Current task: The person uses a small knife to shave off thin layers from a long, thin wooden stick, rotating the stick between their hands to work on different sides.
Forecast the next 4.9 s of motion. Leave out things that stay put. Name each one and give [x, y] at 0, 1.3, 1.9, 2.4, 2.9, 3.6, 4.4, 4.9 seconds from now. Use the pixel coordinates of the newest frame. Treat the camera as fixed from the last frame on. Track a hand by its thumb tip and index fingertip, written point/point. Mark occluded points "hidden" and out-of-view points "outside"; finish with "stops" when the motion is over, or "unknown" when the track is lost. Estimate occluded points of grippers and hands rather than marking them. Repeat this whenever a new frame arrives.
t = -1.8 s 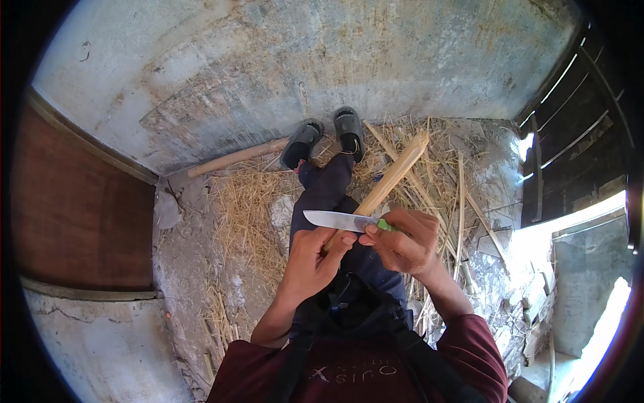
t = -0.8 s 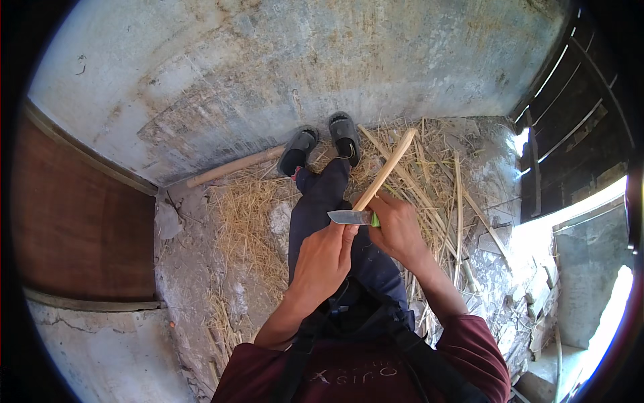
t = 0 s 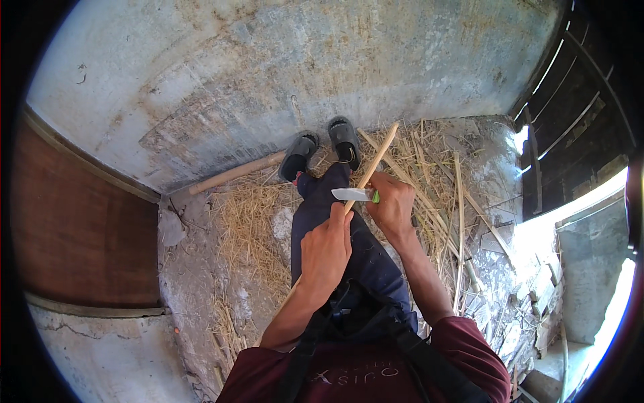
small knife with green handle: [364, 195] [441, 144] [355, 208] [360, 206] [360, 199] [367, 200] [415, 149] [355, 224]
long thin wooden stick: [365, 179] [342, 196] [365, 185] [367, 186] [362, 185] [336, 194] [365, 223] [359, 201]
left hand: [350, 215]/[341, 218] [331, 230]/[327, 237] [349, 225]/[348, 225] [353, 228]/[347, 224] [347, 227]/[339, 232] [322, 227]/[324, 247] [340, 252]/[336, 272] [338, 233]/[336, 258]
right hand: [371, 194]/[369, 182] [427, 154]/[423, 159] [361, 211]/[362, 204] [359, 199]/[365, 193] [366, 183]/[371, 182] [372, 196]/[367, 192] [408, 155]/[404, 158] [358, 224]/[357, 217]

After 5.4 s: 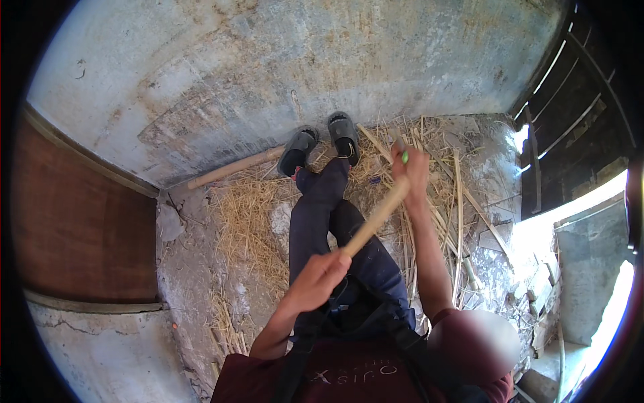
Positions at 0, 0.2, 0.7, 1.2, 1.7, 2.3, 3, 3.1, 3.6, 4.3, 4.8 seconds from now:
small knife with green handle: [402, 150] [412, 160] [340, 219] [414, 138] [372, 187] [389, 168] [398, 190] [362, 210] [346, 221] [358, 207] [409, 159]
long thin wooden stick: [371, 224] [328, 200] [345, 193] [358, 225] [334, 196] [335, 214] [358, 183] [359, 183] [366, 177] [370, 175] [357, 191]
left hand: [342, 255]/[340, 270] [314, 234]/[317, 247] [330, 231]/[332, 243] [332, 253]/[332, 263] [320, 229]/[324, 246] [321, 228]/[338, 238] [328, 238]/[330, 242] [331, 236]/[333, 240] [338, 233]/[337, 224] [341, 234]/[339, 236] [330, 250]/[330, 257]
right hand: [396, 159]/[392, 156] [403, 160]/[397, 160] [346, 215]/[344, 210] [406, 142]/[403, 145] [360, 195]/[347, 191] [366, 165]/[347, 176] [388, 187]/[376, 179] [370, 206]/[362, 198] [348, 223]/[347, 211] [359, 199]/[361, 188] [396, 158]/[393, 157]

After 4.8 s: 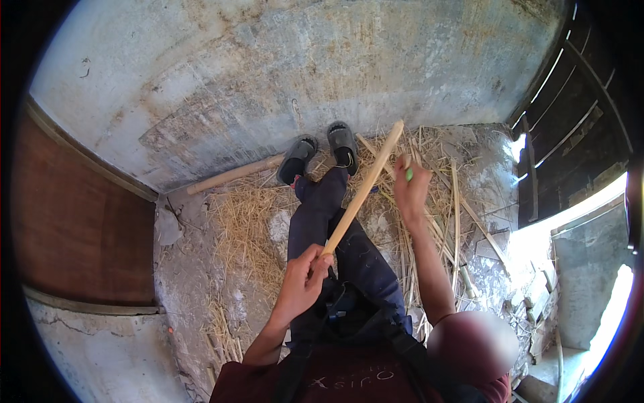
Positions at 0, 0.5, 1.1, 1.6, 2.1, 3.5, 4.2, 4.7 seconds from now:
small knife with green handle: [410, 169] [356, 212] [421, 153] [356, 210] [392, 152] [432, 185] [394, 169] [443, 151]
long thin wooden stick: [358, 199] [365, 187] [356, 202] [364, 189] [357, 201] [317, 193] [354, 208] [353, 206]
left hand: [331, 257]/[331, 264] [341, 244]/[335, 248] [328, 258]/[323, 262] [338, 245]/[330, 250] [331, 256]/[325, 260] [299, 247]/[297, 253] [341, 244]/[335, 234] [306, 256]/[298, 253]
right hand: [397, 168]/[394, 167] [360, 210]/[359, 203] [409, 152]/[407, 152] [358, 211]/[358, 205] [392, 156]/[390, 147] [429, 189]/[427, 177] [371, 172]/[361, 188] [426, 142]/[409, 141]

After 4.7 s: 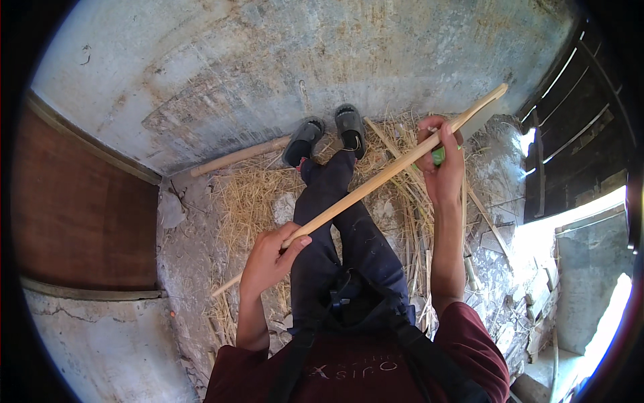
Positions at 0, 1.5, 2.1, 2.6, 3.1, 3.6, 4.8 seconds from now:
small knife with green handle: [458, 137] [397, 155] [373, 184] [373, 169] [436, 114] [416, 147] [374, 203]
long thin wooden stick: [362, 190] [384, 165] [389, 152] [378, 148] [375, 178] [379, 168] [403, 150]
left hand: [311, 241]/[302, 238] [334, 239]/[325, 256] [336, 236]/[325, 252] [327, 236]/[317, 251] [316, 263]/[308, 275] [328, 252]/[325, 259] [344, 230]/[341, 241]
right hand: [440, 127]/[422, 125] [391, 160]/[393, 158] [373, 183]/[372, 173] [373, 168]/[374, 155] [427, 116]/[422, 112] [393, 145]/[377, 151] [374, 203]/[371, 191]

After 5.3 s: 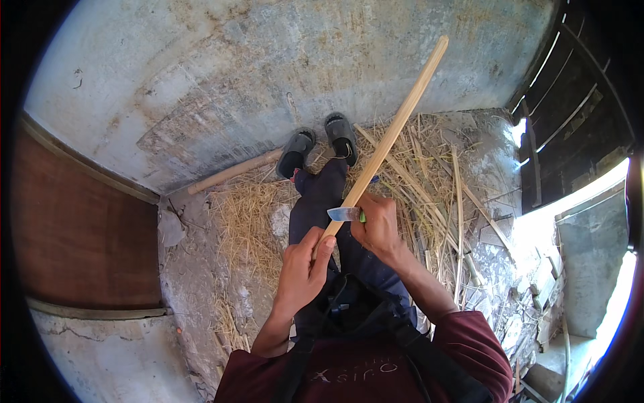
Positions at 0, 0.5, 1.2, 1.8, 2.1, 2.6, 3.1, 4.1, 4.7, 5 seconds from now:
small knife with green handle: [352, 215] [387, 167] [361, 202] [381, 175] [356, 208] [395, 148] [381, 173] [438, 188] [377, 184] [342, 231]
long thin wooden stick: [381, 152] [381, 160] [376, 160] [375, 165] [375, 156] [375, 173] [377, 161] [344, 172] [372, 149] [373, 145]
left hand: [330, 239]/[328, 248] [330, 249]/[324, 262] [334, 244]/[327, 255] [324, 252]/[322, 268] [325, 245]/[325, 262] [324, 260]/[321, 276] [323, 258]/[318, 275] [303, 256]/[304, 268] [331, 233]/[334, 241] [343, 250]/[341, 237]
right hand: [358, 213]/[352, 201] [384, 164]/[382, 160] [361, 204]/[356, 191] [378, 174]/[376, 172] [358, 207]/[354, 197] [390, 158]/[384, 152] [378, 173]/[375, 169] [433, 192]/[442, 181] [383, 196]/[394, 183] [342, 247]/[354, 232]

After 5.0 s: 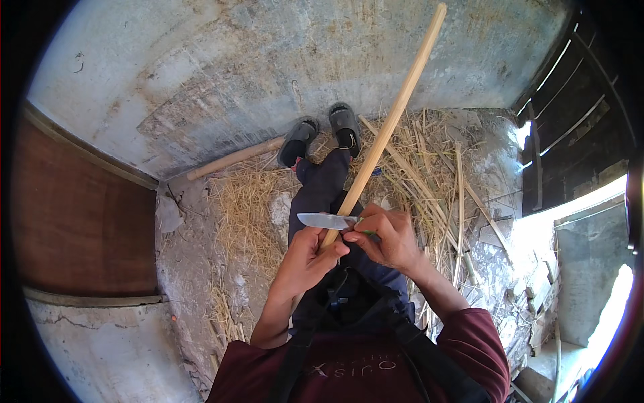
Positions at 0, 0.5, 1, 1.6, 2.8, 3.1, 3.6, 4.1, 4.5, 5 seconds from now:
small knife with green handle: [347, 224] [348, 229] [378, 196] [406, 147] [358, 208] [387, 166] [366, 188] [348, 214] [344, 210] [341, 203]
long thin wooden stick: [383, 136] [380, 130] [383, 147] [387, 149] [395, 127] [393, 135] [389, 131] [386, 126] [380, 123] [377, 116]
left hand: [348, 243]/[346, 230] [348, 240]/[334, 217] [343, 234]/[339, 226] [337, 238]/[337, 239] [339, 229]/[339, 244] [334, 240]/[333, 255] [338, 236]/[335, 243] [340, 231]/[336, 233] [337, 231]/[333, 224] [332, 229]/[325, 236]
right hand: [347, 240]/[360, 225] [357, 226]/[349, 206] [364, 194]/[351, 179] [385, 155]/[371, 159] [362, 198]/[360, 188] [384, 170]/[380, 158] [369, 187]/[367, 178] [355, 215]/[350, 203] [347, 211]/[346, 198] [343, 201]/[344, 187]

